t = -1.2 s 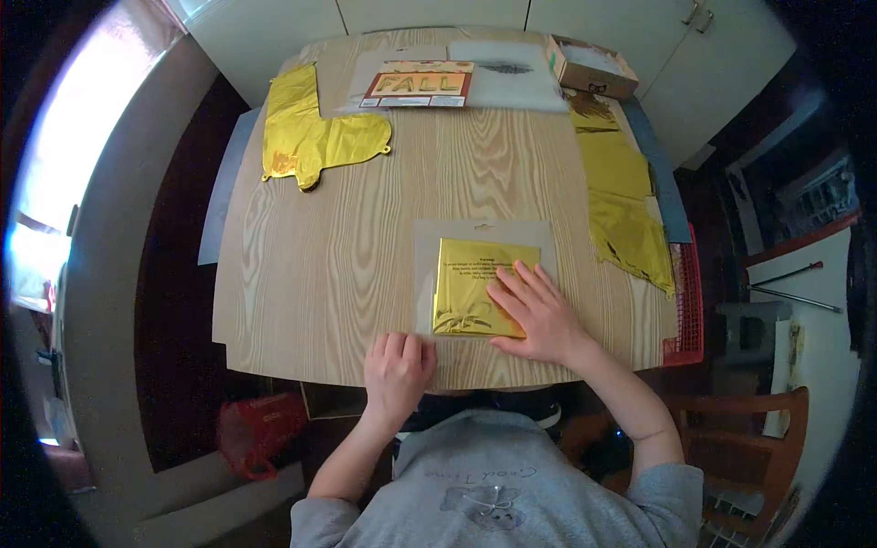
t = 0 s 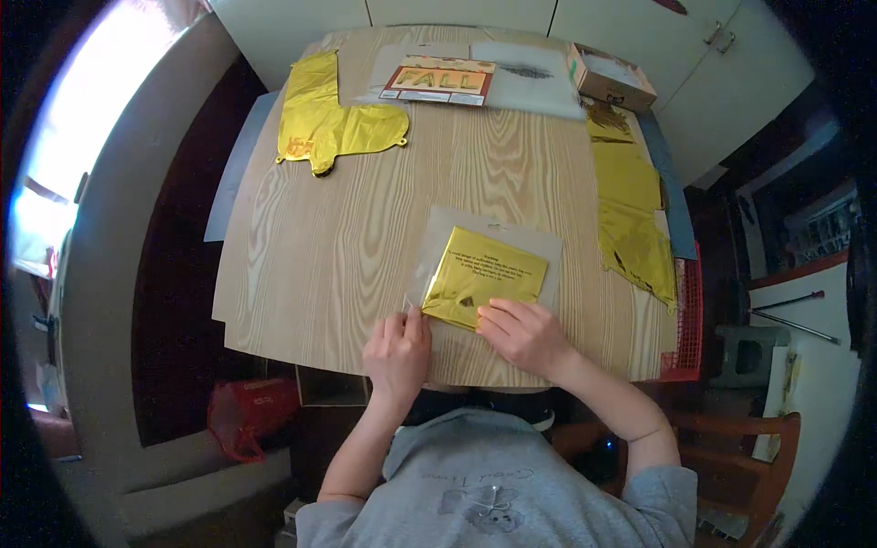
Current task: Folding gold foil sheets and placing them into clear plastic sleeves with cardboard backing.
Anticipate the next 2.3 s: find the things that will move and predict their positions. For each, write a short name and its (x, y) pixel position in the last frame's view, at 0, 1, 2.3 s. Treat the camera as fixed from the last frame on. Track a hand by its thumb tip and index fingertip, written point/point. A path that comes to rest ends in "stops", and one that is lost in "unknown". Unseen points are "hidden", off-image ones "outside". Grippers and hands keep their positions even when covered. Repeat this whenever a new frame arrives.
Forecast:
left hand: (418, 320)/(416, 310) (412, 328)/(404, 331) (418, 337)/(416, 335)
right hand: (489, 333)/(488, 325) (481, 339)/(480, 317) (461, 337)/(451, 280)

